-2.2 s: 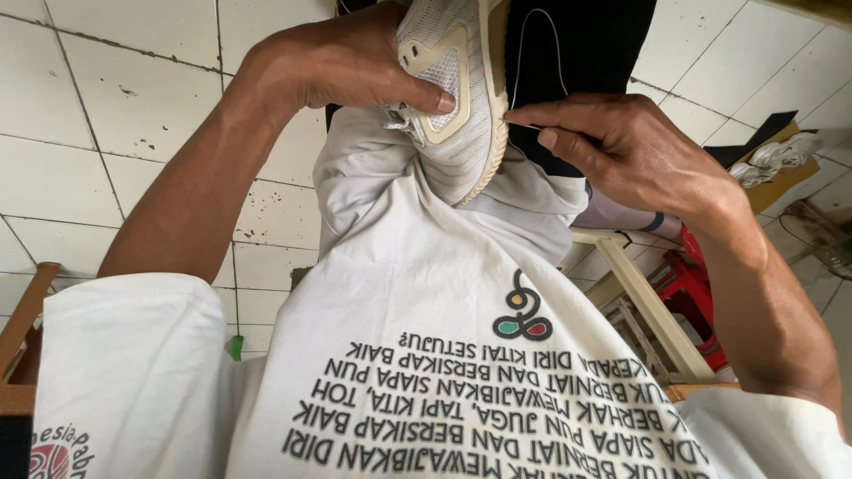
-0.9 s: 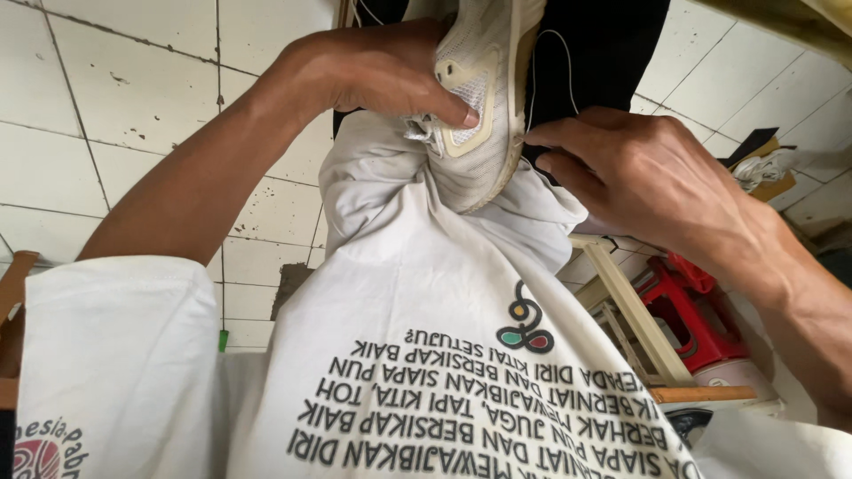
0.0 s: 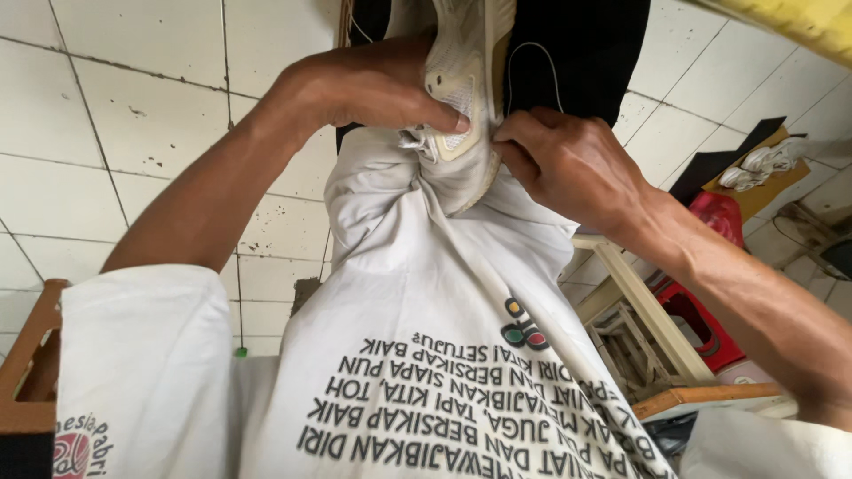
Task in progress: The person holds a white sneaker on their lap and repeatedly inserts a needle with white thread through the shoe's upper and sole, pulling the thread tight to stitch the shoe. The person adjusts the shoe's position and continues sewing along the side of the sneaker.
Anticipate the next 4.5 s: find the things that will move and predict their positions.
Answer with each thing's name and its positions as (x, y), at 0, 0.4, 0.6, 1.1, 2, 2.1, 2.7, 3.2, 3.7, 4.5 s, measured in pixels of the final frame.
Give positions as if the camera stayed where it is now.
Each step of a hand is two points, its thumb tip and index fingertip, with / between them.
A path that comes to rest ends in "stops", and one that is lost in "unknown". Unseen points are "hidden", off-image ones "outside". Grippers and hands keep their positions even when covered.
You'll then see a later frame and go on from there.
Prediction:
white sneaker: (466, 101) (475, 111) (462, 114) (484, 88) (417, 138) (422, 131) (430, 144) (425, 138) (442, 136) (461, 124)
stitching awl needle: (506, 144) (534, 159) (530, 157) (545, 143) (506, 165) (515, 158) (508, 165) (509, 168) (517, 163) (529, 154)
white thread: (531, 44) (537, 77) (522, 93) (438, 28) (482, 109) (483, 100) (484, 105) (482, 105) (491, 101) (507, 95)
left hand: (461, 139)/(470, 86) (438, 43)/(459, 63) (417, 104)/(412, 110) (429, 37)/(417, 34) (397, 103)/(401, 104) (402, 124)/(402, 115) (414, 157)/(425, 145) (413, 149)/(424, 133) (428, 155)/(432, 146) (439, 150)/(435, 142)
right hand: (501, 153)/(502, 147) (518, 165)/(509, 161) (510, 163)/(504, 161) (523, 151)/(516, 143) (491, 175)/(482, 170) (493, 175)/(484, 169) (487, 175)/(483, 174) (487, 179)/(486, 175) (490, 187)/(488, 170) (513, 171)/(512, 124)

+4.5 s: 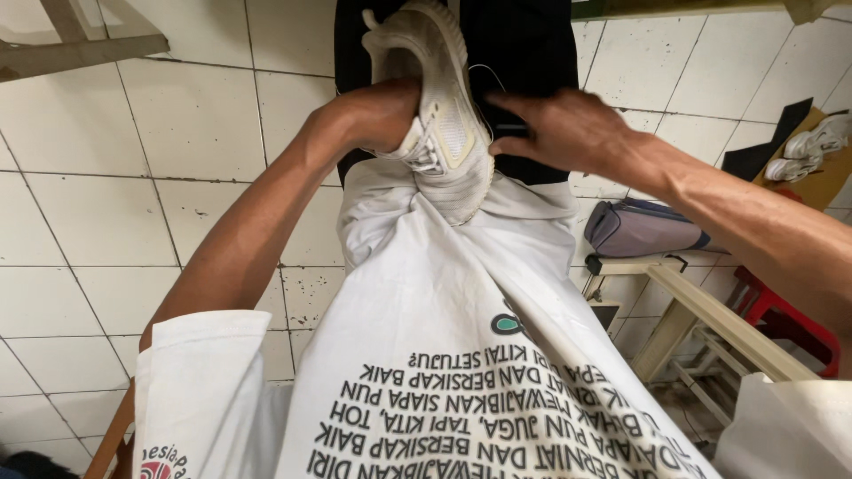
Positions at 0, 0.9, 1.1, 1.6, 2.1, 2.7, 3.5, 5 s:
white sneaker: (443, 113) (436, 121) (436, 123) (437, 127) (445, 120) (445, 117) (422, 125) (425, 107)
stitching awl needle: (516, 128) (514, 159) (523, 153) (512, 156) (521, 153) (520, 152) hidden (506, 139)
white thread: (485, 69) (509, 84) (503, 81) (502, 84) (514, 77) (511, 75) (492, 79) (343, 46)
left hand: (428, 144)/(422, 138) (441, 137)/(415, 94) (440, 142)/(413, 95) (436, 138)/(421, 97) (443, 130)/(420, 93) (440, 132)/(429, 86) (417, 150)/(391, 135) (322, 49)/(309, 45)
right hand: (502, 151)/(492, 100) (498, 188)/(499, 143) (533, 177)/(512, 147) (518, 174)/(494, 152) (528, 169)/(501, 148) (521, 168)/(499, 149) (476, 159)/(474, 158) (494, 151)/(485, 147)

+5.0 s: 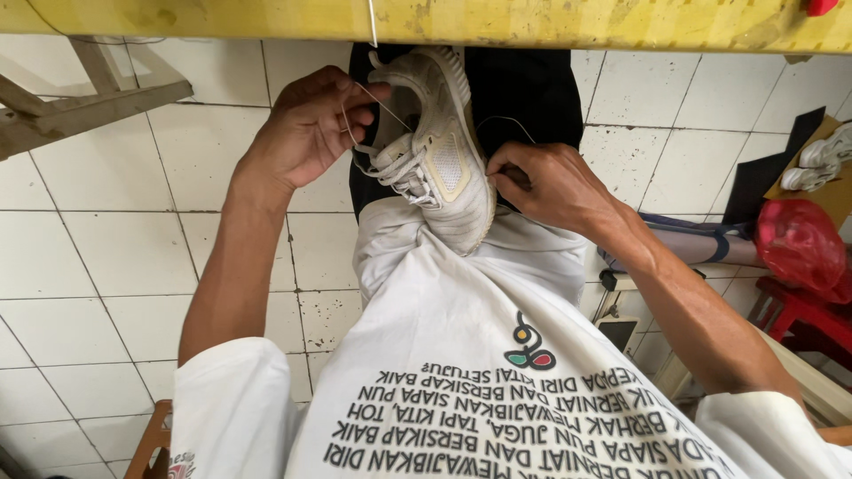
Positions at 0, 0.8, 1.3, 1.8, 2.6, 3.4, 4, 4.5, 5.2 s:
white sneaker: (442, 149) (451, 152) (448, 150) (451, 153) (457, 137) (451, 147) (473, 156) (464, 152) (467, 153)
stitching awl needle: (513, 176) (517, 181) (519, 183) (522, 167) (527, 143) (508, 160) (596, 184) (573, 174) (542, 171)
white thread: (377, 102) (512, 125) (514, 121) (508, 109) (534, 101) (553, 119) (541, 166) (535, 133) (527, 147)
left hand: (360, 106)/(349, 103) (445, 188)/(438, 178) (449, 193)/(457, 172) (452, 182)/(450, 166) (413, 137)/(402, 140) (449, 124)/(435, 124) (476, 142)/(457, 138) (469, 138)/(422, 115) (471, 137)/(428, 98)
right hand: (502, 186)/(494, 183) (500, 197)/(501, 183) (499, 196)/(502, 188) (492, 181)/(511, 173) (503, 155)/(523, 144) (494, 169)/(490, 130) (561, 181)/(560, 170) (567, 188)/(568, 160) (529, 183)/(526, 167)

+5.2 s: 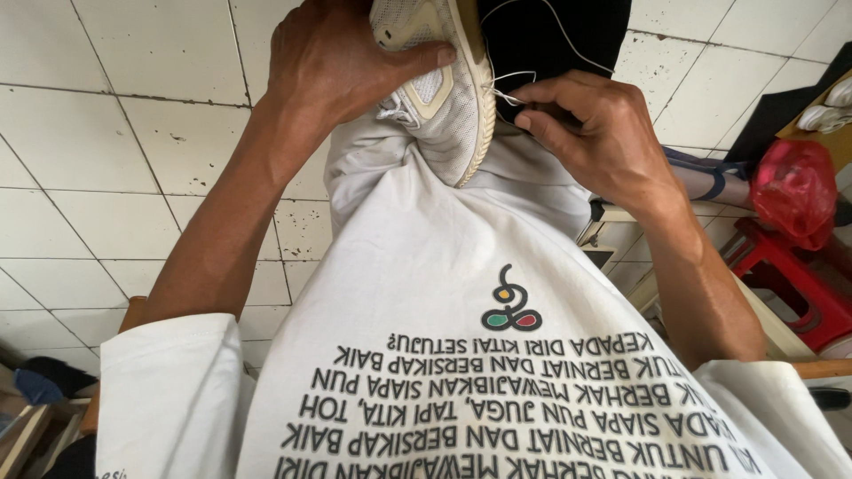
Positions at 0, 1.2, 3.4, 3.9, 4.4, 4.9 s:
white sneaker: (442, 82) (440, 79) (397, 147) (403, 126) (426, 116) (430, 97)
stitching awl needle: (538, 108) (660, 93) (456, 96) (481, 76) (526, 80) (612, 199)
white thread: (522, 76) (563, 69) (411, 116) (423, 87) (473, 75) (512, 117)
right hand: (522, 124)/(518, 103) (636, 72)/(629, 70) (418, 111)/(425, 115) (429, 90)/(434, 92) (482, 72)/(487, 77) (596, 202)/(608, 192)

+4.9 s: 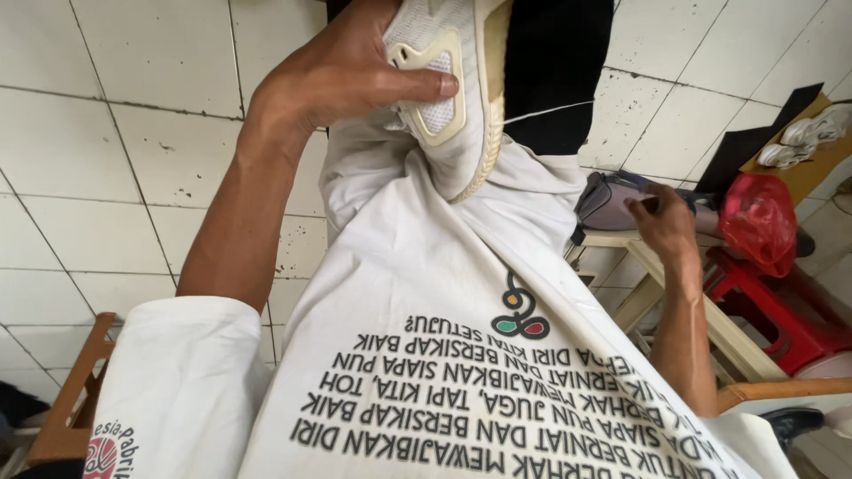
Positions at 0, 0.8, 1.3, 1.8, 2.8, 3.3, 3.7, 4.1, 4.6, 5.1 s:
white sneaker: (453, 87) (483, 109) (479, 119) (477, 118) (477, 124) (473, 127) (473, 128) (475, 119) (477, 123) (481, 124)
stitching awl needle: (648, 204) (654, 171) (576, 228) (557, 213) (544, 215) (512, 217) (507, 216) (551, 218) (562, 220) (564, 220)
white thread: (549, 110) (550, 119) (548, 132) (552, 137) (545, 123) (541, 129) (540, 128) (548, 124) (398, 124) (556, 121)
left hand: (453, 93)/(454, 11) (480, 171)/(492, 128) (463, 197)/(481, 180) (463, 189)/(476, 181) (465, 200)/(482, 203) (459, 209)/(464, 223) (460, 210)/(455, 220) (431, 209)/(349, 174) (372, 111)/(351, 116) (453, 165)/(429, 168)
right hand: (630, 205)/(644, 196) (635, 186)/(646, 146) (568, 252)/(556, 217) (559, 232)/(541, 199) (554, 246)/(540, 209) (533, 239)/(518, 223) (524, 229)/(520, 224) (526, 226)/(539, 218) stops

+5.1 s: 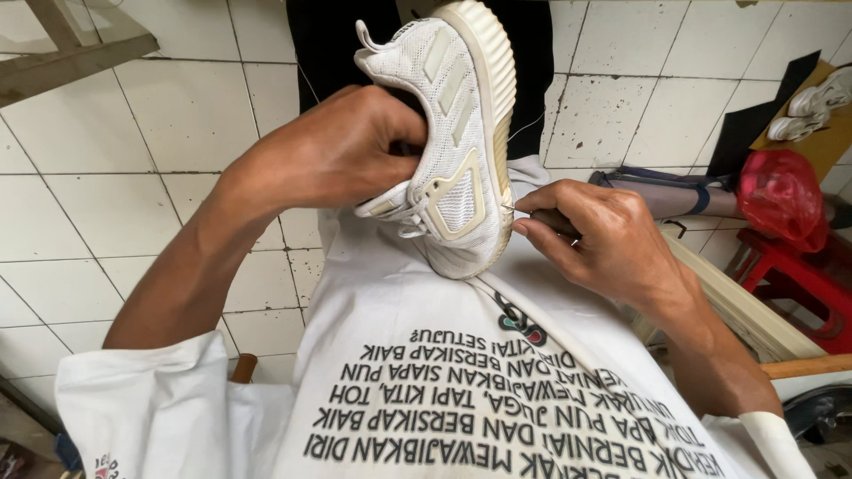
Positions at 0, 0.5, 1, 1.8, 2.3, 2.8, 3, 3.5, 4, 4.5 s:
white sneaker: (455, 140) (452, 141) (451, 140) (456, 142) (459, 142) (459, 135) (467, 132) (453, 132) (443, 139) (441, 152)
stitching awl needle: (549, 220) (547, 221) (539, 211) (532, 210) (540, 212) (562, 215) (570, 211) (534, 206) (531, 218) (593, 239)
white thread: (524, 128) (525, 128) (522, 128) (520, 134) (316, 100) (536, 145) (378, 126) (545, 139) (528, 145) (530, 229)
left hand: (435, 180)/(413, 186) (454, 194)/(469, 173) (446, 202)/(462, 174) (452, 205)/(462, 192) (451, 209)/(463, 190) (410, 173)/(407, 195) (351, 83)/(380, 117) (396, 126)/(402, 117) (468, 212)/(407, 191) (465, 212)/(424, 189)
right hand: (518, 233)/(526, 217) (517, 234)/(527, 218) (519, 226)/(534, 199) (513, 224)/(511, 165) (516, 226)/(516, 165) (557, 225)/(540, 212) (552, 219)/(541, 206) (532, 213)/(519, 200) (502, 229)/(493, 211) (579, 250)/(581, 226)

